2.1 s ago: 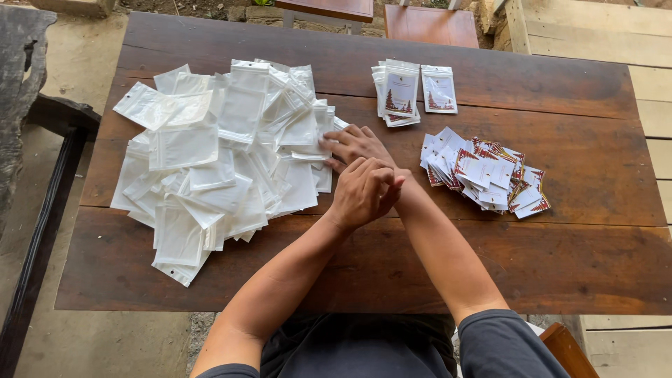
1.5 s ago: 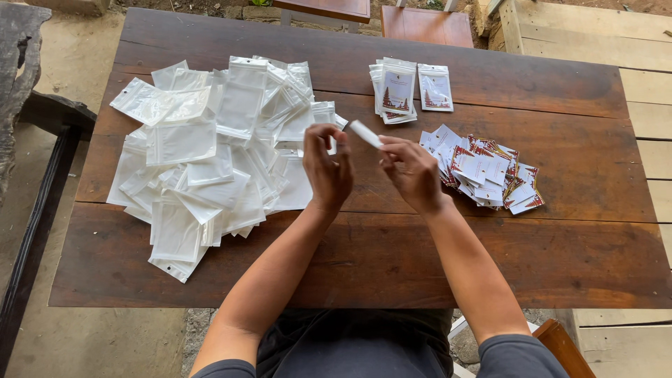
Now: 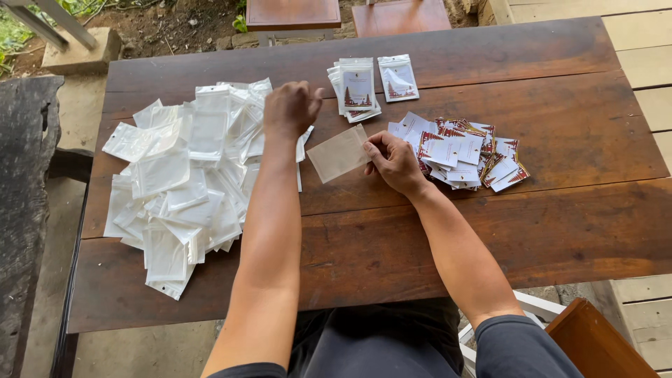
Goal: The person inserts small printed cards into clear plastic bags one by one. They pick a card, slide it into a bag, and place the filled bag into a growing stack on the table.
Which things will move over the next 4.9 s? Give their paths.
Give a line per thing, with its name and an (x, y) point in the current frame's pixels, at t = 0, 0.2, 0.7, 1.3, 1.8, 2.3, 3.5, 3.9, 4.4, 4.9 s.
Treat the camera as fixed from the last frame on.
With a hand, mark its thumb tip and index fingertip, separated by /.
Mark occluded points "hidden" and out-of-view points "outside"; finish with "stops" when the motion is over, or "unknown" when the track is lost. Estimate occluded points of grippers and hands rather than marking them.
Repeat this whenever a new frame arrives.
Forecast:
clear plastic zip bag: (338, 153) (348, 156) (348, 156) (342, 153) (341, 155) (348, 161) (346, 171) (349, 176) (348, 176) (344, 158)
small printed card: (439, 149) (439, 149) (439, 149) (439, 149) (442, 150) (422, 149) (384, 169) (385, 172) (382, 173) (366, 150)
left hand: (322, 93)/(306, 102) (368, 120)/(348, 103) (360, 166)/(350, 128) (356, 160)/(344, 127) (357, 166)/(345, 129) (360, 175)/(354, 135) (360, 189)/(362, 147) (362, 195)/(365, 155) (361, 195)/(364, 155) (359, 176)/(349, 133)
right hand: (366, 143)/(364, 147) (369, 142)/(366, 146) (360, 148)/(358, 149) (374, 147)/(364, 135) (427, 164)/(433, 134) (404, 161)/(412, 131) (372, 188)/(371, 151) (375, 193)/(376, 148) (372, 196)/(373, 148) (382, 148)/(388, 132)

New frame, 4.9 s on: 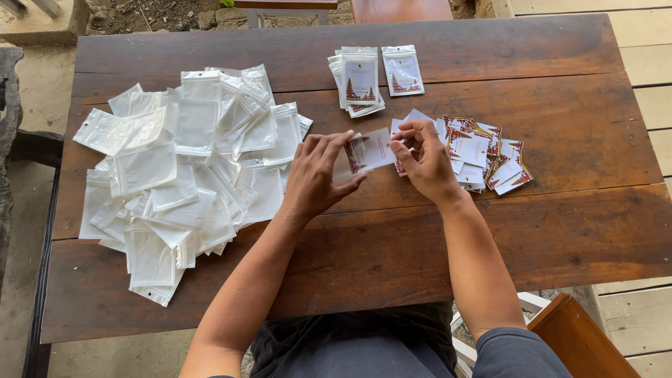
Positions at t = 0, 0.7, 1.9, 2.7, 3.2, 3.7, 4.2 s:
clear plastic zip bag: (346, 160) (345, 159) (356, 181) (367, 182) (364, 175) (364, 165) (426, 61)
small printed card: (370, 151) (348, 158) (356, 186) (367, 187) (365, 181) (366, 171) (425, 69)
left hand: (362, 179)/(353, 133) (364, 174)/(348, 130) (360, 163)/(358, 161) (358, 165)/(358, 160) (355, 160)/(355, 153) (346, 151)/(345, 152) (360, 168)/(351, 173)
right hand: (387, 150)/(393, 132) (377, 153)/(366, 149) (364, 165)/(364, 164) (364, 164)/(366, 162) (375, 153)/(375, 158) (375, 159)/(372, 156) (443, 78)/(441, 64)

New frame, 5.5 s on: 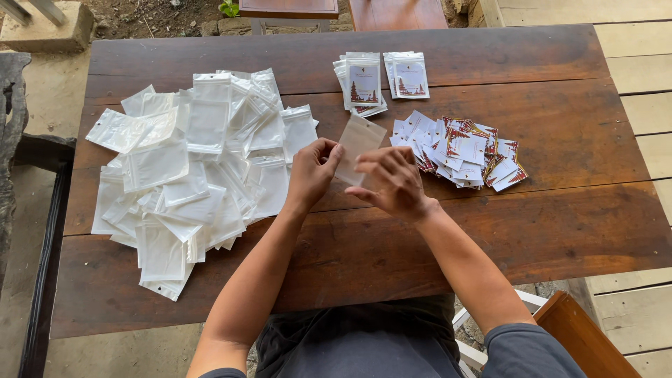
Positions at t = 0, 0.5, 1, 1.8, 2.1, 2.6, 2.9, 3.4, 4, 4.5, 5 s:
clear plastic zip bag: (357, 150) (355, 162) (354, 168) (358, 175) (359, 170) (353, 163) (353, 164) (355, 168) (351, 167) (351, 171) (353, 178)
small printed card: (466, 146) (466, 146) (466, 146) (466, 146) (466, 146) (466, 146) (465, 155) (404, 160) (395, 167) (394, 171) (391, 172)
left hand: (343, 145)/(344, 156) (373, 171)/(355, 125) (374, 178)/(366, 131) (376, 185)/(373, 149) (374, 179)/(373, 142) (364, 174)/(365, 136) (372, 176)/(365, 138) (365, 183)/(370, 140) (365, 185)/(367, 138) (364, 187)/(369, 146) (368, 196)/(374, 156)
right hand: (353, 180)/(360, 170) (379, 156)/(379, 160) (377, 155)/(374, 161) (369, 184)/(366, 180) (366, 179)/(360, 161) (441, 157)/(450, 126) (463, 173)/(472, 141) (400, 175)/(409, 146) (392, 179)/(398, 152) (391, 185)/(394, 155) (392, 184)/(391, 157)

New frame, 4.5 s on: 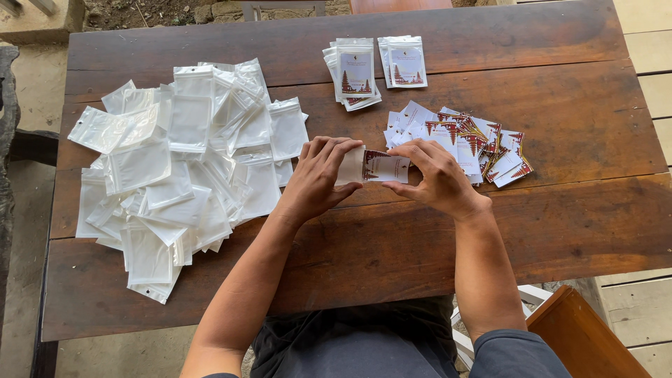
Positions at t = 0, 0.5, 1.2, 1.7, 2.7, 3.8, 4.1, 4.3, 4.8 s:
small printed card: (386, 168) (384, 170) (380, 167) (378, 163) (374, 168) (350, 162) stops
left hand: (356, 185)/(360, 142) (361, 194)/(365, 152) (361, 193)/(366, 148) (358, 190)/(361, 144) (360, 191)/(364, 144) (363, 177)/(352, 132) (364, 180)/(357, 134) (363, 181)/(358, 133) (369, 181)/(353, 126)
right hand: (384, 182)/(387, 151) (384, 182)/(384, 154) (381, 184)/(379, 148) (378, 180)/(378, 141) (375, 182)/(374, 143) (375, 157)/(365, 154) (372, 162)/(364, 155) stops

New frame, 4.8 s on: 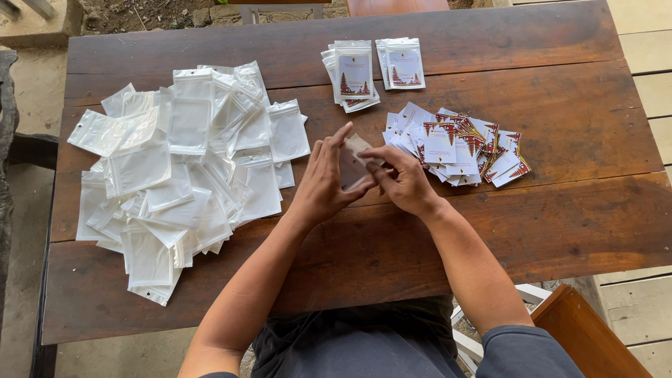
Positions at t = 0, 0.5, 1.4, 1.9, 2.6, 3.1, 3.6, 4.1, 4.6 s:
clear plastic zip bag: (353, 164) (363, 180) (366, 184) (364, 176) (354, 154) (438, 30) (397, 72) stops
small printed card: (353, 166) (364, 186) (366, 191) (365, 183) (356, 159) (436, 39) (398, 77) stops
clear plastic zip bag: (289, 130) (289, 130) (289, 130) (289, 130) (289, 130) (289, 130) (289, 130) (312, 121) (320, 147)
left hand: (368, 181)/(352, 127) (364, 167)/(362, 160) (363, 168)/(355, 167) (352, 156)/(353, 152) (327, 138)/(333, 133) (351, 158)/(357, 150) (315, 151)/(323, 133) (310, 133)/(258, 107) (348, 151)/(309, 122)
right hand: (369, 165)/(361, 152) (368, 166)/(370, 161) (374, 162)/(370, 162) (379, 155)/(377, 161) (374, 163)/(373, 152) (454, 56)/(453, 52) (324, 130)/(323, 130) (322, 143)/(328, 146) (353, 173)/(358, 171)

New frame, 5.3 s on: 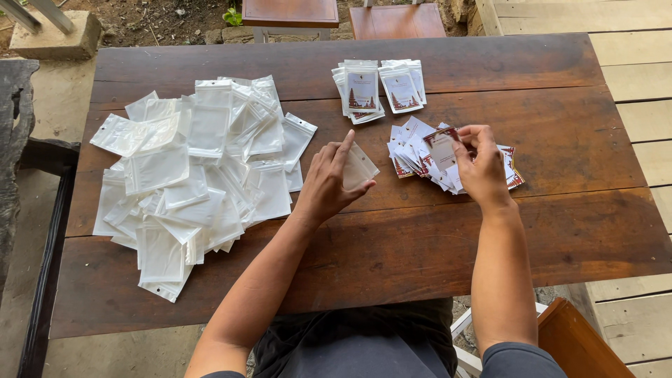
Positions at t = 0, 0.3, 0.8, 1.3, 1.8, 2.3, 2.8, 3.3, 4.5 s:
clear plastic zip bag: (354, 168) (351, 164) (345, 166) (349, 170) (348, 171) (349, 172) (354, 180) stops
small printed card: (444, 148) (415, 148) (398, 163) (392, 167) (387, 172) (388, 174) (387, 178) (389, 181) (386, 176)
left hand: (372, 184)/(348, 128) (365, 184)/(350, 132) (357, 183)/(354, 142) (364, 186)/(364, 147) (363, 190)/(365, 147) (363, 191)/(366, 149) (367, 198)/(372, 157) stops
right hand: (452, 143)/(459, 135) (414, 146)/(412, 129) (385, 178)/(388, 137) (380, 178)/(382, 146) (375, 185)/(377, 152) (376, 189)/(378, 153) (377, 196)/(381, 139) (380, 201)/(379, 143) (373, 198)/(376, 141)

